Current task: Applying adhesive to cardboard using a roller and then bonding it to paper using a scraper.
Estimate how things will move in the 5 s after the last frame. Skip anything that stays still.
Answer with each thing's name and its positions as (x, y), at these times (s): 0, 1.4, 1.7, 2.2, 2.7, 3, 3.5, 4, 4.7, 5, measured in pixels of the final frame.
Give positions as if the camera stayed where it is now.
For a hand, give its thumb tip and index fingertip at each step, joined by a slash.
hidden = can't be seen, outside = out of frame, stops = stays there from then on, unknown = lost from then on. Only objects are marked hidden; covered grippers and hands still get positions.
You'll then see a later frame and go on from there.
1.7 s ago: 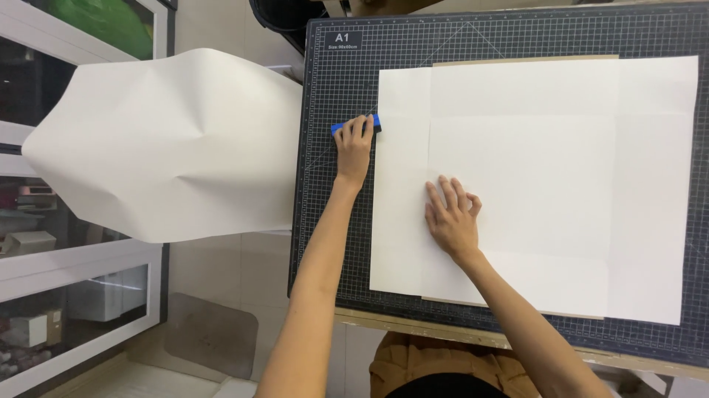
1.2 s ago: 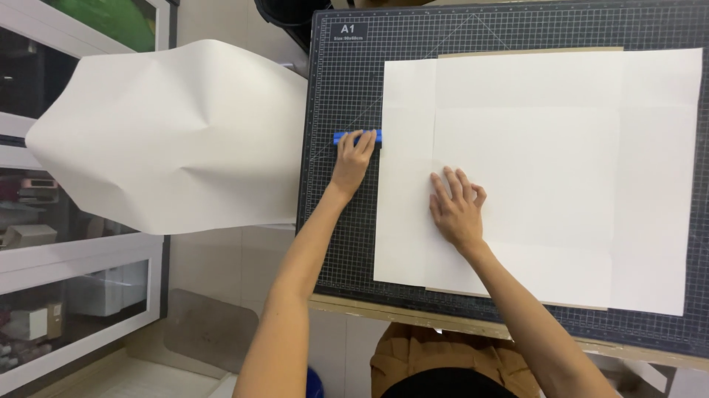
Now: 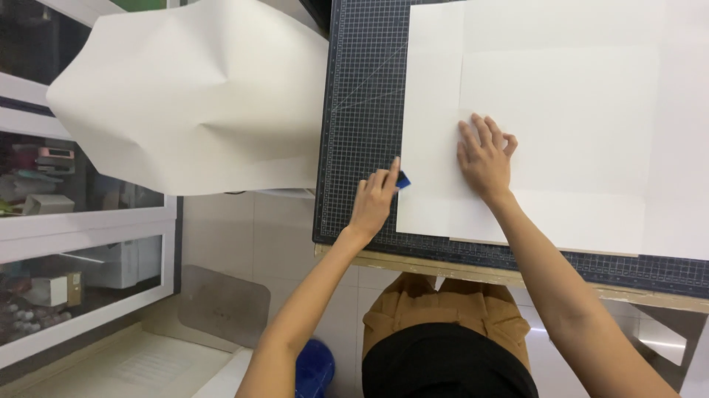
blue scraper with black felt edge: (393, 181) (393, 43) (390, 47) (405, 41) (422, 44) (442, 45) (428, 117) (398, 196) (430, 199) (432, 202)
left hand: (395, 186)/(400, 161) (408, 56)/(401, 16) (394, 55)/(382, 33) (410, 45)/(417, 24) (431, 53)/(446, 27) (452, 53)/(469, 26) (426, 119)/(440, 110) (409, 203)/(418, 194) (441, 204)/(451, 196) (441, 208)/(452, 197)

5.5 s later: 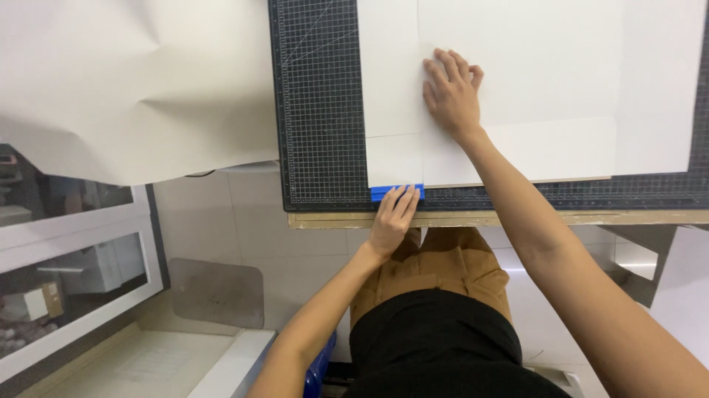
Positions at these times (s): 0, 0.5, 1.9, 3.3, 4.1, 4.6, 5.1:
blue scraper with black felt edge: (398, 193) (452, 177) (430, 105) (395, 20) outside outside outside
left hand: (409, 201)/(418, 191) (447, 177)/(447, 174) (391, 122)/(388, 104) (392, 131)/(376, 115) (423, 124)/(407, 100) (429, 121)/(409, 95) (429, 119)/(410, 95)
right hand: (429, 82)/(426, 63) (451, 168)/(447, 147) (428, 115)/(422, 97) (394, 28)/(391, 20) outside outside outside

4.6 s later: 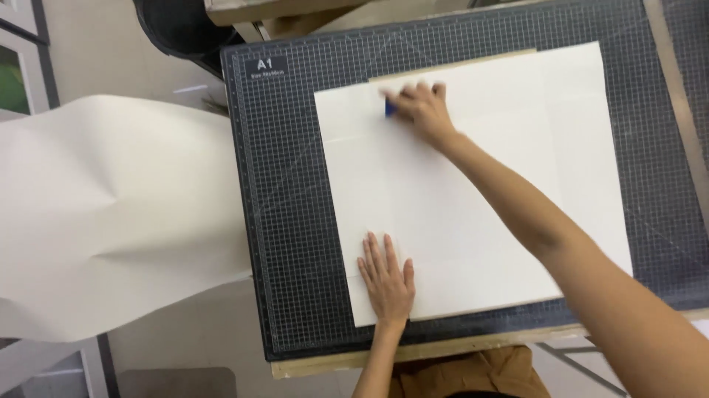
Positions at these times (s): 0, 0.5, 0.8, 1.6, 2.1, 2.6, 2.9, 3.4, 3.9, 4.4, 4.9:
blue scraper with black felt edge: (395, 105) (387, 116) (385, 115) (474, 55) (429, 119) (412, 152) (501, 167) (471, 259) (435, 285) (636, 242) (576, 228)
left hand: (410, 261)/(387, 237) (410, 260)/(389, 236) (408, 258)/(389, 234) (411, 259)/(387, 235) (409, 259)/(387, 237) (411, 260)/(388, 239) (405, 269)/(384, 243) (392, 286)/(377, 248) (397, 286)/(392, 256) (499, 229)/(515, 215) (543, 184)/(534, 143)
right hand: (394, 112)/(384, 94) (388, 123)/(373, 106) (383, 123)/(371, 105) (484, 64)/(482, 29) (430, 123)/(422, 117) (409, 158)/(405, 149) (496, 171)/(499, 164) (461, 265)/(479, 246) (430, 289)/(429, 280) (626, 242)/(667, 233) (569, 232)/(588, 217)

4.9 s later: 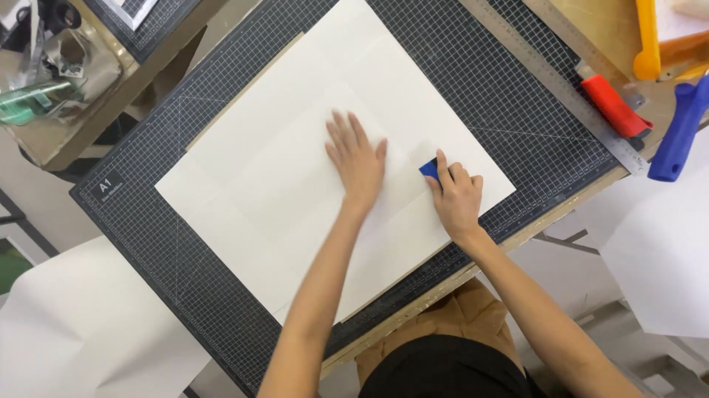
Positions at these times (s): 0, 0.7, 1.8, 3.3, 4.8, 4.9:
blue scraper with black felt edge: (433, 170) (415, 151) (399, 74) (411, 143) (274, 147) (299, 115)
left hand: (386, 144)/(352, 116) (389, 158)/(364, 133) (387, 155)/(360, 132) (391, 156)/(365, 132) (354, 253)/(334, 227) (353, 276)/(338, 248)
right hand: (428, 177)/(438, 153) (410, 156)/(420, 133) (398, 80)/(387, 55) (412, 147)/(398, 137) (275, 156)/(261, 138) (306, 114)/(301, 92)

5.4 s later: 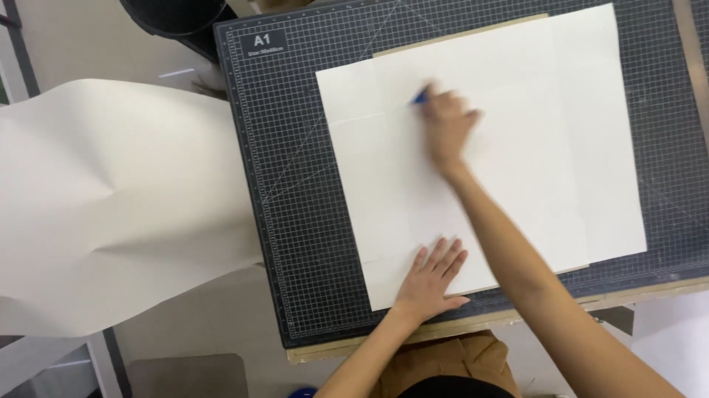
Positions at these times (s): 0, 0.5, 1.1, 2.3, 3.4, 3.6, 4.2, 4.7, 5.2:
blue scraper with black felt edge: (424, 97) (398, 105) (406, 124) (424, 241) (490, 192) (501, 217) (433, 261) (422, 246) (371, 173)
left hand: (470, 304)/(467, 253) (470, 299)/(466, 249) (471, 302)/(470, 252) (467, 293)/(467, 265) (464, 317)/(470, 297) (449, 307)/(435, 304) (430, 271)/(426, 248) (429, 273)/(420, 242) (449, 280)/(454, 259)
right hand: (429, 106)/(433, 84) (400, 108)/(392, 93) (399, 130)/(401, 109) (424, 244)/(414, 234) (494, 197)/(490, 197) (499, 222)/(510, 216) (443, 260)/(445, 241) (440, 246)/(440, 227) (382, 173)/(373, 161)

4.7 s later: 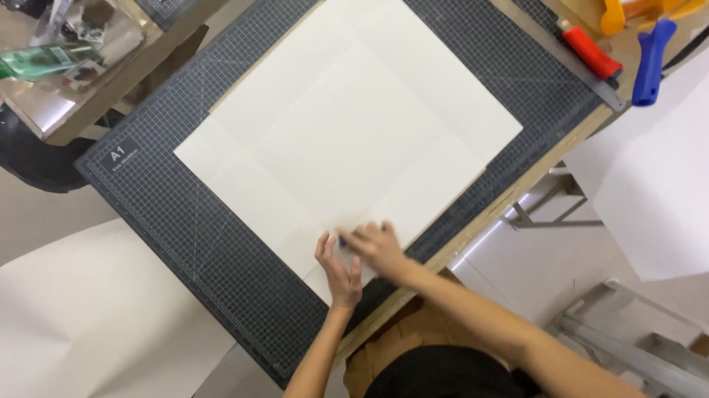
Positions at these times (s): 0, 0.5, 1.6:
blue scraper with black felt edge: (347, 240) (273, 207) (240, 149)
left hand: (356, 261)/(338, 239) (377, 256)/(372, 237) (375, 256)/(374, 236)
right hand: (360, 232)/(353, 216) (283, 201)/(270, 196) (252, 136)/(234, 131)

